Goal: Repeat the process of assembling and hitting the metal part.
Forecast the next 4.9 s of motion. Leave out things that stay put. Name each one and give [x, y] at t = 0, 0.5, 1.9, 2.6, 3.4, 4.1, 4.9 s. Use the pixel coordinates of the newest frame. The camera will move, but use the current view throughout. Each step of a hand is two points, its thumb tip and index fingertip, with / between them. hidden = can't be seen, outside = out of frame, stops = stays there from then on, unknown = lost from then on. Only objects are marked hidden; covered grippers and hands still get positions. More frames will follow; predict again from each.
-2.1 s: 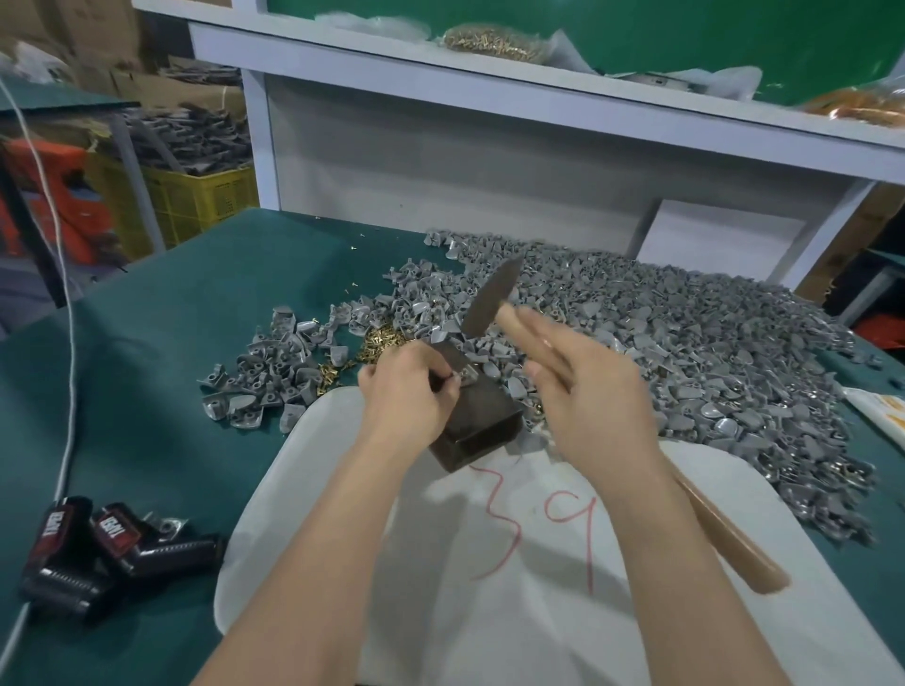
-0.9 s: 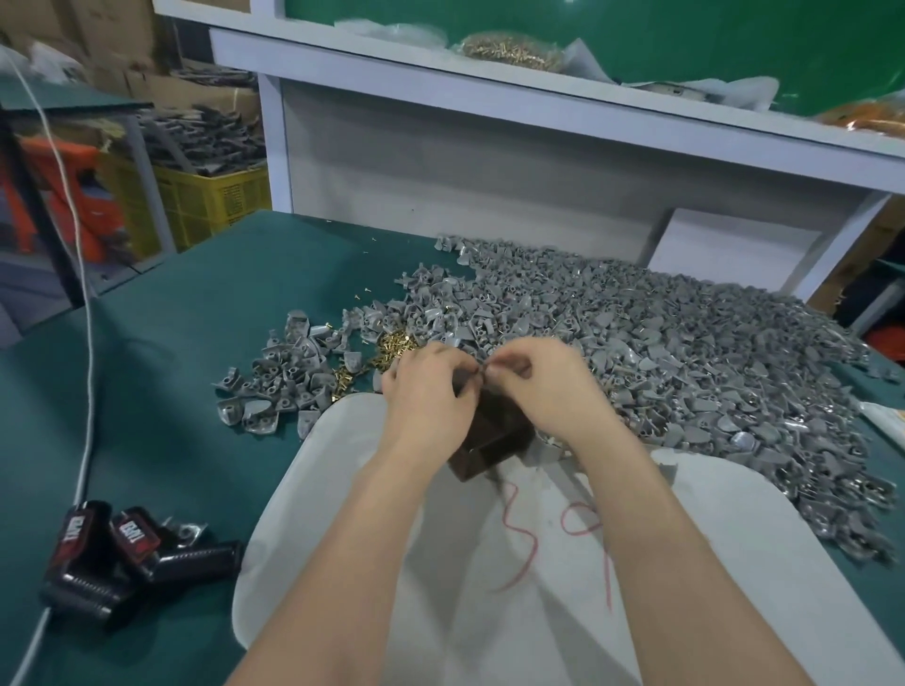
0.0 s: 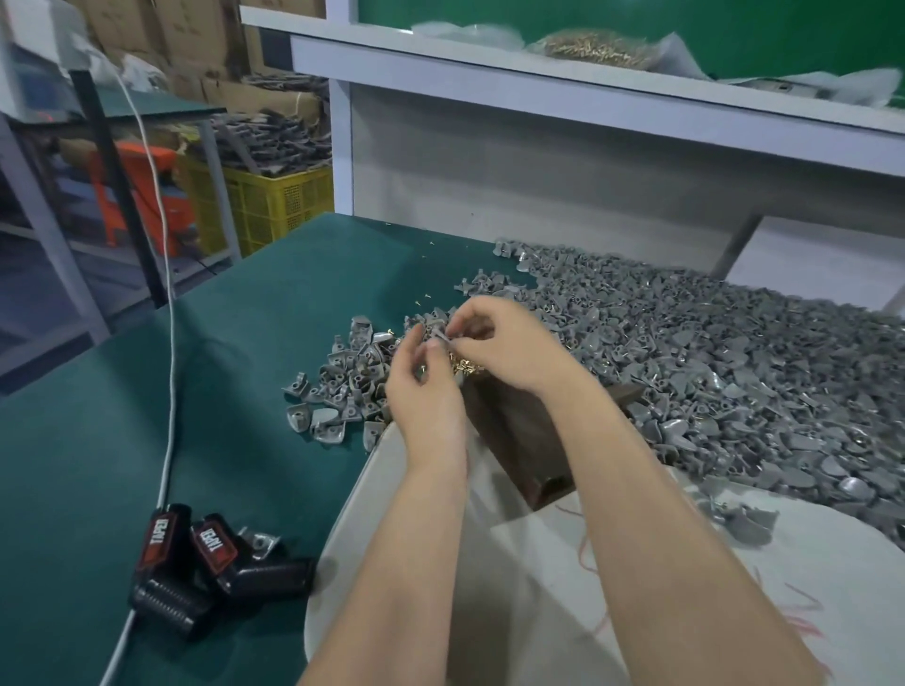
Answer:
small gray metal part: [440, 339] [410, 349] [500, 338] [559, 379] [559, 409] [551, 406] [548, 402]
left hand: [435, 342]/[429, 319] [406, 353]/[396, 329] [476, 339]/[488, 337] [538, 359]/[555, 363] [544, 394]/[554, 385] [541, 394]/[542, 392] [530, 395]/[543, 393]
right hand: [452, 343]/[445, 335] [433, 358]/[435, 361] [527, 326]/[507, 322] [601, 376]/[595, 371] [619, 382]/[611, 383] [564, 394]/[557, 398] [563, 387]/[555, 380]

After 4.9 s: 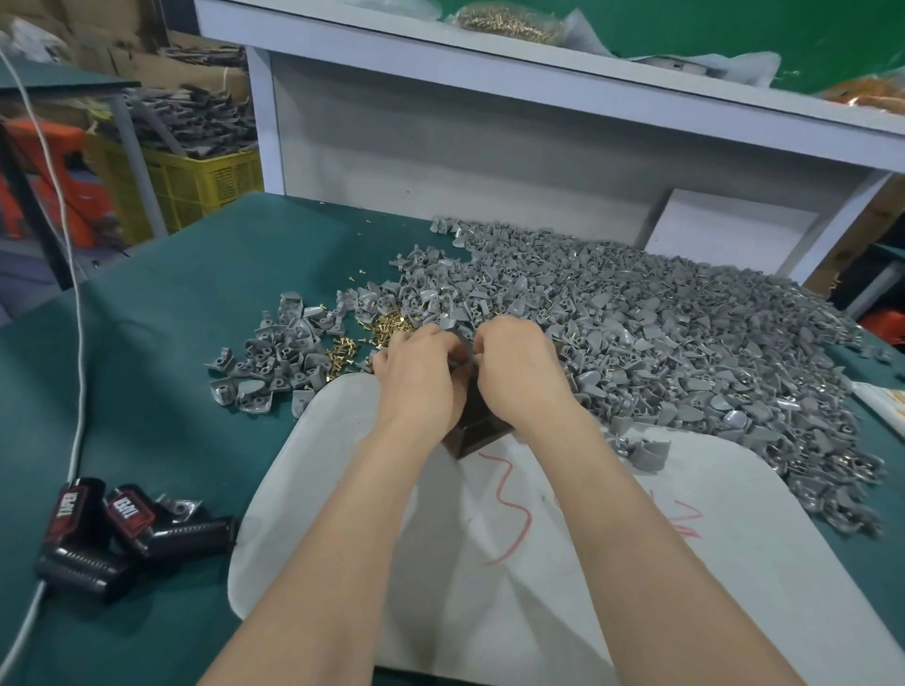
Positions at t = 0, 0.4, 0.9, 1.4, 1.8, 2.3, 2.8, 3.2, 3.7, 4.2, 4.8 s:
hammer with wooden handle: [640, 495] [640, 495] [640, 495] [640, 495] [640, 495] [640, 495] [560, 395] [593, 326] [566, 361] [555, 364] [537, 363]
right hand: [484, 345]/[477, 341] [487, 346]/[478, 343] [489, 348]/[479, 349] [479, 352]/[473, 354] [482, 353]/[473, 357] [484, 350]/[478, 356] [542, 392]/[552, 405] [566, 325]/[574, 274] [536, 358]/[520, 312] [535, 354]/[529, 303] [533, 352]/[545, 331]

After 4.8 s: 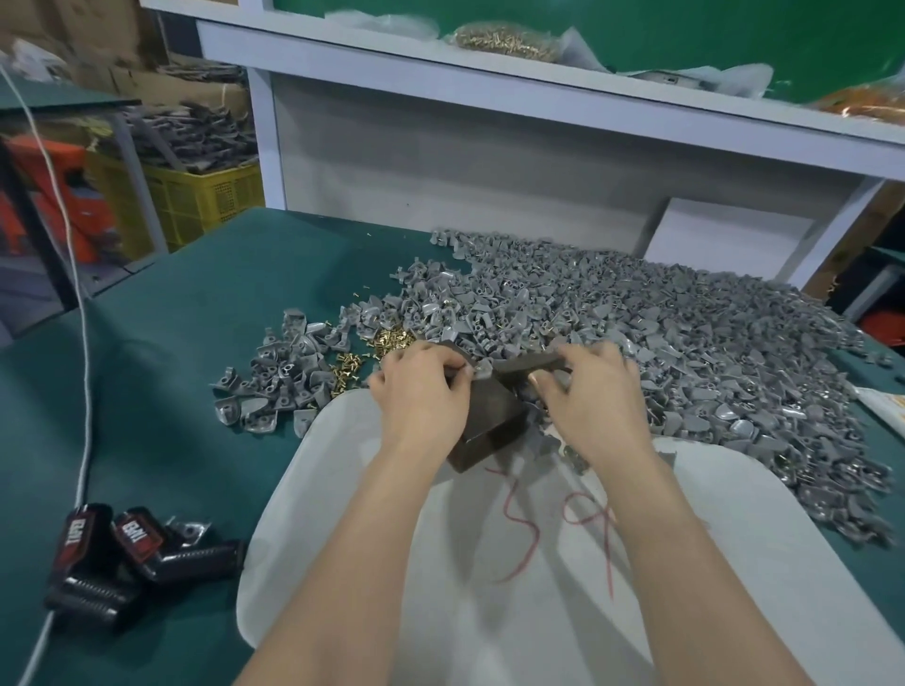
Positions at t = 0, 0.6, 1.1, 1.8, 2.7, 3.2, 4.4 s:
hammer with wooden handle: [544, 379] [545, 411] stops
small gray metal part: hidden hidden hidden hidden [384, 318] [363, 331] [487, 379]
left hand: [461, 356]/[467, 359] [342, 360]/[338, 336] [344, 358]/[340, 332] [354, 357]/[353, 330] [376, 327]/[372, 303] [346, 348]/[343, 328] [474, 372]/[478, 372]
right hand: [538, 365]/[550, 343] [400, 304]/[389, 285] [469, 284]/[472, 271] [487, 265]/[494, 240] [384, 311]/[377, 305] [389, 347]/[392, 337] [531, 345]/[527, 343]

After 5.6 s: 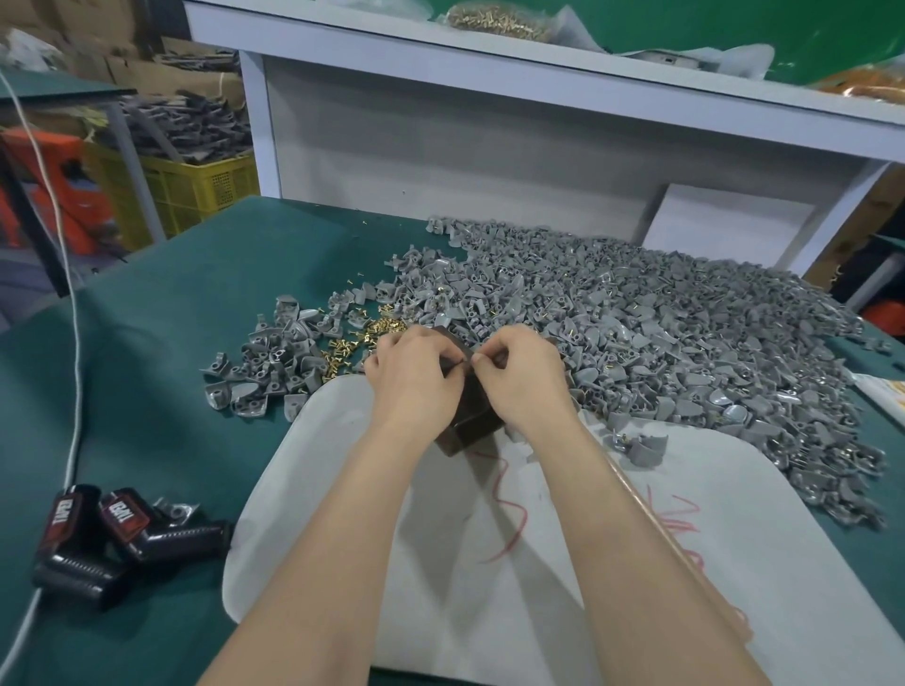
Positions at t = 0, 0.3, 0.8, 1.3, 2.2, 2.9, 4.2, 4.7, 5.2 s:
hammer with wooden handle: [633, 495] [633, 495] [633, 495] hidden hidden [571, 309] [536, 367] [567, 426] [567, 426]
left hand: [459, 354]/[464, 357] [460, 353]/[463, 355] [458, 355]/[464, 359] [462, 352]/[464, 355] [461, 355]/[463, 359] [455, 355]/[458, 360] [450, 342]/[459, 349] [360, 289]/[361, 264] [301, 287]/[286, 251]
right hand: [480, 350]/[477, 360] [480, 347]/[472, 356] [480, 351]/[478, 358] [479, 351]/[472, 358] [494, 346]/[483, 335] [554, 306]/[559, 253] [531, 352]/[541, 344] [438, 304]/[451, 258] [313, 329]/[310, 338]

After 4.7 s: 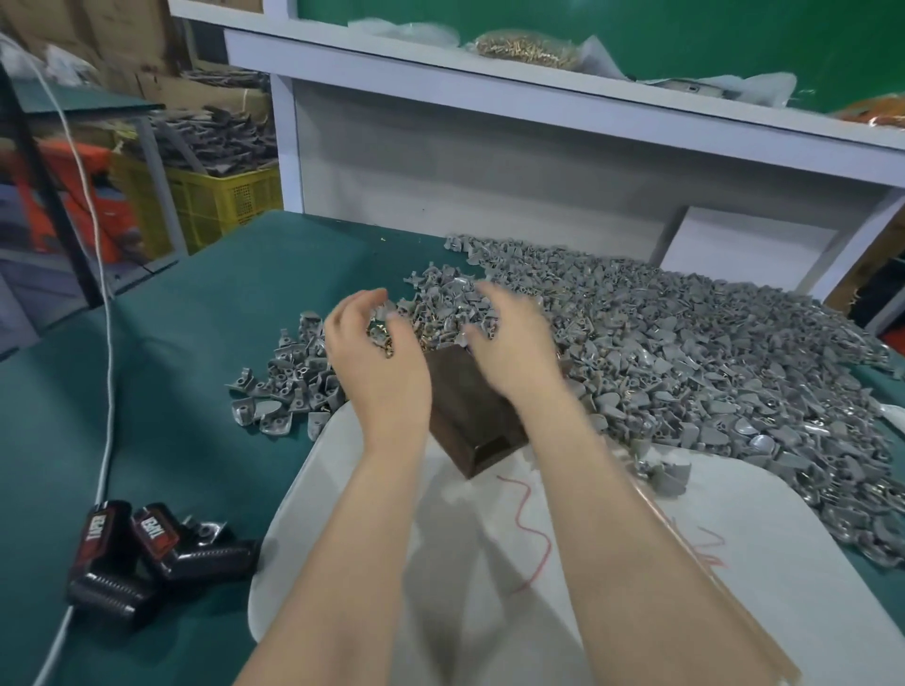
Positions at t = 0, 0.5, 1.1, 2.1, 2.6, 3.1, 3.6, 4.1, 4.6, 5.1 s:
small gray metal part: hidden hidden [449, 319] [340, 292] [341, 292] [394, 294] [494, 386] [486, 381] stops
left hand: [389, 311]/[392, 287] [333, 308]/[321, 274] [443, 324]/[451, 301] [326, 301]/[329, 298] [327, 299]/[331, 297] [384, 297]/[386, 299] [483, 374]/[483, 379] [481, 377]/[482, 378] [478, 377]/[481, 379] [474, 378]/[479, 379]
right hand: [463, 326]/[476, 280] [340, 349]/[337, 357] [458, 315]/[450, 319] [335, 348]/[341, 361] [333, 349]/[337, 366] [428, 309]/[421, 315] [526, 358]/[525, 357] [489, 376]/[488, 380] [494, 377]/[491, 384] [495, 371]/[493, 381]

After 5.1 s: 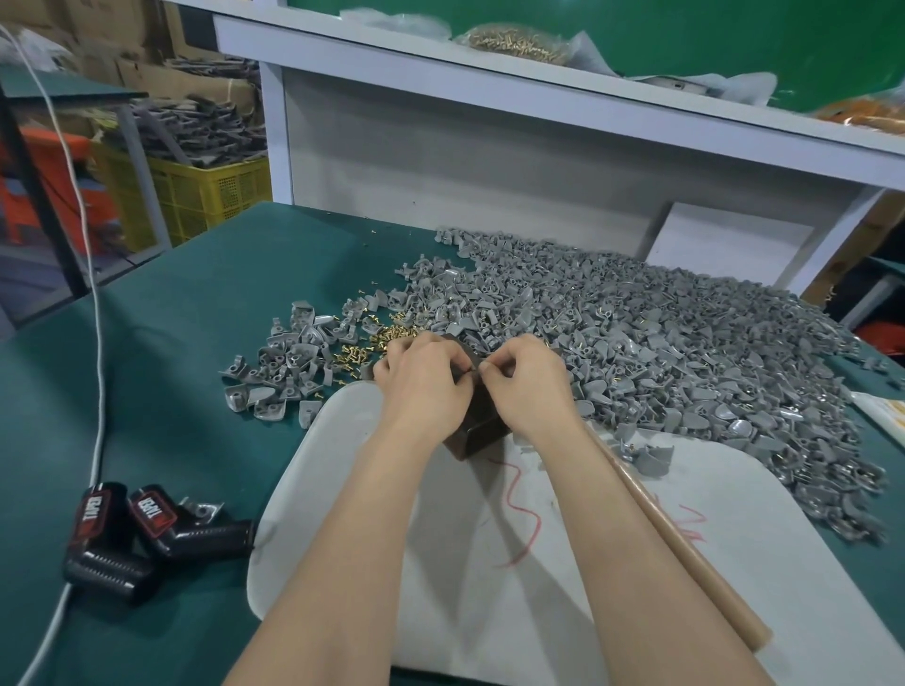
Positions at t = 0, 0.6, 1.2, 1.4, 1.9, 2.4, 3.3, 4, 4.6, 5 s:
hammer with wooden handle: [636, 491] [636, 491] [636, 491] [636, 491] [636, 491] [569, 396] [563, 356] [566, 361] [566, 393] [565, 414]
small gray metal part: [477, 368] [478, 370] [479, 371] [479, 370] [478, 369] [485, 372] [476, 372] [477, 369] [458, 329] hidden
left hand: [465, 365]/[471, 366] [472, 365]/[473, 366] [471, 366]/[472, 366] [470, 366]/[474, 368] [473, 367]/[472, 366] [472, 367]/[470, 371] [464, 363]/[466, 370] [462, 359]/[467, 367] [452, 330]/[455, 321] [374, 332]/[373, 310]
right hand: [486, 358]/[484, 368] [487, 360]/[479, 365] [490, 359]/[489, 367] [489, 359]/[484, 367] [488, 358]/[483, 365] [550, 392]/[556, 393] [543, 350]/[534, 296] [548, 358]/[554, 339] [494, 314]/[499, 311] [426, 303]/[407, 282]

